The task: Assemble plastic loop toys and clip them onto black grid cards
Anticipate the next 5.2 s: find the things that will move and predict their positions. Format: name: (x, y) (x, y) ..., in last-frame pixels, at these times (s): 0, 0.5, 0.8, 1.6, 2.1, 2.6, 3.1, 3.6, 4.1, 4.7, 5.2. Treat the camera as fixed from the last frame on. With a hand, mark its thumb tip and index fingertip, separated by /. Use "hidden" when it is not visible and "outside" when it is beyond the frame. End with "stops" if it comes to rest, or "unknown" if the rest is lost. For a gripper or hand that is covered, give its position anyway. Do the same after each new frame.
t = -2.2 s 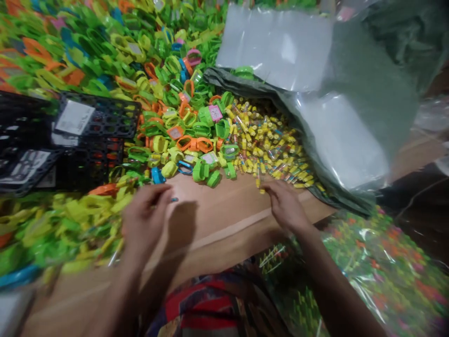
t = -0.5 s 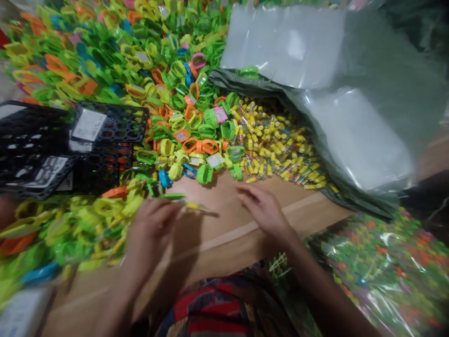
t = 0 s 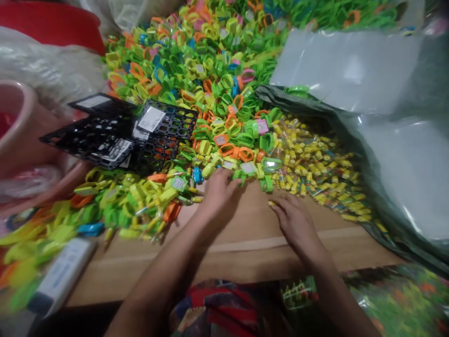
green plastic loop toy: (239, 175) (248, 195) (246, 194) (254, 199) (252, 199) (225, 207) (198, 215) stops
green plastic loop toy: hidden (239, 180) (239, 180) (239, 180) (239, 180) (239, 180) (242, 181) (249, 200) (248, 196) (248, 200) (243, 213)
orange plastic loop toy: hidden (234, 176) (234, 176) (234, 176) (234, 176) (234, 176) (238, 182) (244, 190) (248, 192) (250, 198) (263, 207)
small yellow-capped tube: (272, 204) (261, 201) (259, 207) (264, 219) (263, 213) (241, 208) (220, 203) (200, 198) stops
small yellow-capped tube: hidden hidden hidden hidden hidden hidden (294, 195) (259, 206) (259, 209) (257, 223) (255, 235)
left hand: (238, 179)/(235, 177) (250, 205)/(251, 201) (246, 207)/(253, 203) (250, 211)/(258, 211) (249, 215)/(259, 211) (186, 183)/(183, 175) (238, 183)/(242, 182) (246, 203)/(252, 201) (248, 208)/(255, 207) (249, 213)/(258, 212) (239, 222)/(249, 228)
right hand: (274, 205)/(268, 202) (260, 202)/(253, 199) (258, 209)/(253, 204) (265, 214)/(253, 216) (263, 210)/(251, 209) (309, 193)/(299, 189) (296, 196)/(289, 192) (257, 208)/(253, 201) (255, 213)/(251, 204) (252, 213)/(248, 209) (258, 207)/(258, 199)

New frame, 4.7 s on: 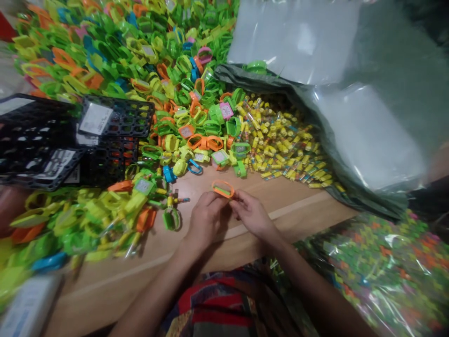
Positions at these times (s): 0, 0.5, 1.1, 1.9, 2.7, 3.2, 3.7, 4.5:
green plastic loop toy: (222, 191) (217, 206) (161, 228) stops
orange plastic loop toy: (223, 188) (236, 195) (223, 208) (223, 206) (220, 206) (220, 210) (131, 205) (157, 220)
yellow plastic loop toy: (180, 168) (180, 168) (180, 168) (180, 168) (180, 168) (180, 168) (180, 168) (213, 182)
small yellow-capped tube: (230, 214) (230, 226) (210, 222) (178, 217) (178, 217) (178, 217) (178, 217) hidden
small yellow-capped tube: hidden hidden hidden (245, 188) (234, 209) (234, 214) hidden hidden
small yellow-capped tube: hidden hidden hidden hidden hidden hidden (260, 186) (226, 196)
left hand: (224, 204)/(233, 200) (216, 215)/(226, 219) (206, 205)/(211, 205) (220, 210)/(228, 207) (220, 198)/(220, 206) (223, 202)/(217, 212) (124, 189)/(129, 190) (215, 187)/(211, 188)
right hand: (228, 203)/(225, 200) (232, 196)/(233, 187) (264, 180)/(256, 173) (248, 189)/(241, 187) (235, 210)/(224, 201) (234, 211)/(225, 212) (263, 186)/(258, 182) (226, 198)/(220, 193)

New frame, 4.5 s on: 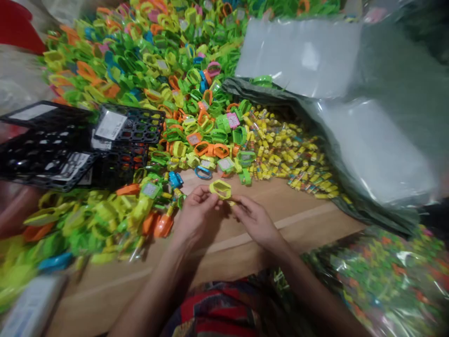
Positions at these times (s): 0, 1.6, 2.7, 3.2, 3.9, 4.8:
yellow plastic loop toy: (220, 189) (147, 185) hidden hidden hidden hidden
blue plastic loop toy: (203, 173) (203, 173) (226, 190) (227, 199) (146, 198) (146, 198)
yellow plastic loop toy: (208, 163) (208, 163) (208, 163) (208, 163) (208, 163) (215, 173)
small yellow-capped tube: hidden hidden (237, 201) (234, 215) (134, 221) hidden
small yellow-capped tube: hidden hidden hidden hidden (261, 185) (255, 195)
left hand: (222, 194)/(217, 195) (171, 184)/(167, 179) (224, 191)/(224, 194) (229, 200)/(226, 203) (205, 171)/(213, 163) (214, 178)/(215, 179)
right hand: (232, 205)/(226, 200) (283, 180)/(275, 175) (239, 203)/(232, 200) (234, 206)/(229, 208) (263, 191)/(261, 193) (255, 197)/(249, 192)

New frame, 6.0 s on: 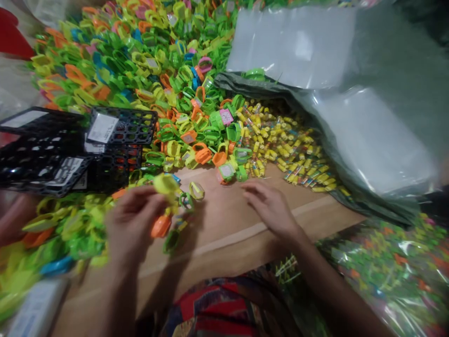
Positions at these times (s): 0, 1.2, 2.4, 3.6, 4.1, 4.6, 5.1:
yellow plastic loop toy: (196, 191) (215, 191) hidden hidden hidden hidden hidden
green plastic loop toy: (226, 171) (226, 171) (226, 171) (226, 171) (226, 171) (208, 165) (210, 171)
small yellow-capped tube: hidden hidden hidden (246, 188) (250, 192) (255, 195) hidden
left hand: (166, 196)/(157, 193) (221, 203)/(227, 198) (167, 190)/(169, 186) (203, 176)/(207, 175) (208, 172)/(207, 170) (206, 172)/(203, 174) (209, 173)/(203, 181)
right hand: (245, 193)/(241, 190) (227, 200)/(223, 191) (269, 173)/(260, 171) (249, 191)/(240, 186) (227, 191)/(228, 191) (253, 197)/(249, 196) (279, 121)/(278, 112)

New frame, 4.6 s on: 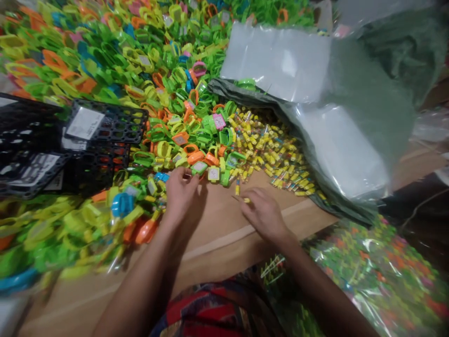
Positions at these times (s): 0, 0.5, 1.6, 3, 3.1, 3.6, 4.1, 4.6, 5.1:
green plastic loop toy: (199, 168) (202, 175) (204, 187) hidden hidden (173, 193) stops
orange plastic loop toy: hidden hidden (195, 177) (197, 180) (199, 182) (212, 191) (213, 198) (130, 187) (153, 199)
small yellow-capped tube: (243, 199) hidden (216, 197) hidden hidden hidden hidden hidden hidden
small yellow-capped tube: hidden hidden hidden (233, 206) (223, 208) (224, 202) (225, 209) (126, 209) hidden
small yellow-capped tube: (237, 188) (237, 188) (237, 188) (237, 188) (237, 188) (237, 188) (237, 188) (239, 185) (231, 198)
left hand: (196, 176)/(193, 177) (200, 177)/(194, 185) (214, 201)/(216, 199) (200, 189)/(203, 191) (201, 188)/(203, 193) (213, 196)/(212, 198) (217, 202)/(213, 203) (136, 183)/(122, 177) (219, 181)/(221, 182)
right hand: (241, 201)/(238, 200) (267, 131)/(266, 122) (214, 203)/(209, 191) (232, 211)/(230, 201) (224, 211)/(217, 207) (224, 204)/(218, 197) (225, 208)/(218, 204) (240, 193)/(231, 192) (231, 201)/(227, 197)

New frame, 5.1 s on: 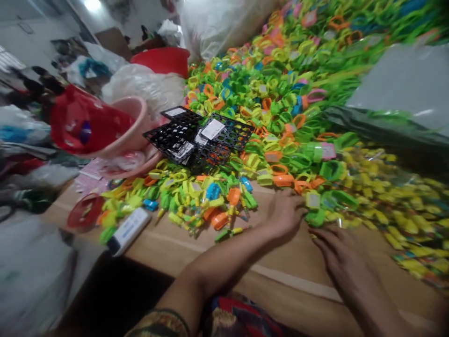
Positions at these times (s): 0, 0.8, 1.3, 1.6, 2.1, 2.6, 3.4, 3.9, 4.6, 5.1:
yellow plastic loop toy: (313, 200) (302, 205) (290, 214) (297, 225) (303, 234) (302, 224) (294, 220) (238, 208) hidden hidden
green plastic loop toy: (316, 218) (316, 218) (316, 218) (316, 218) (316, 218) (316, 218) (316, 218) (316, 218) (296, 211) (307, 221)
small yellow-capped tube: (314, 237) (327, 234) (320, 235) (300, 238) (306, 237) (302, 239) (295, 240) hidden hidden hidden
small yellow-capped tube: hidden hidden hidden hidden hidden hidden hidden (326, 222) (310, 233) (316, 238)
left hand: (309, 211)/(312, 213) (295, 211)/(299, 211) (285, 207)/(282, 212) (292, 223)/(290, 219) (306, 233)/(294, 224) (305, 230)/(295, 223) (292, 228)/(283, 221) (304, 203)/(301, 204) (306, 224)/(299, 218) (316, 227)/(304, 224)
right hand: (317, 240)/(311, 233) (329, 238)/(323, 231) (322, 238)/(316, 231) (302, 241)/(294, 232) (308, 239)/(303, 232) (306, 242)/(295, 232) (310, 240)/(296, 232) (328, 226)/(323, 227) (309, 234)/(301, 227) (318, 240)/(306, 231)

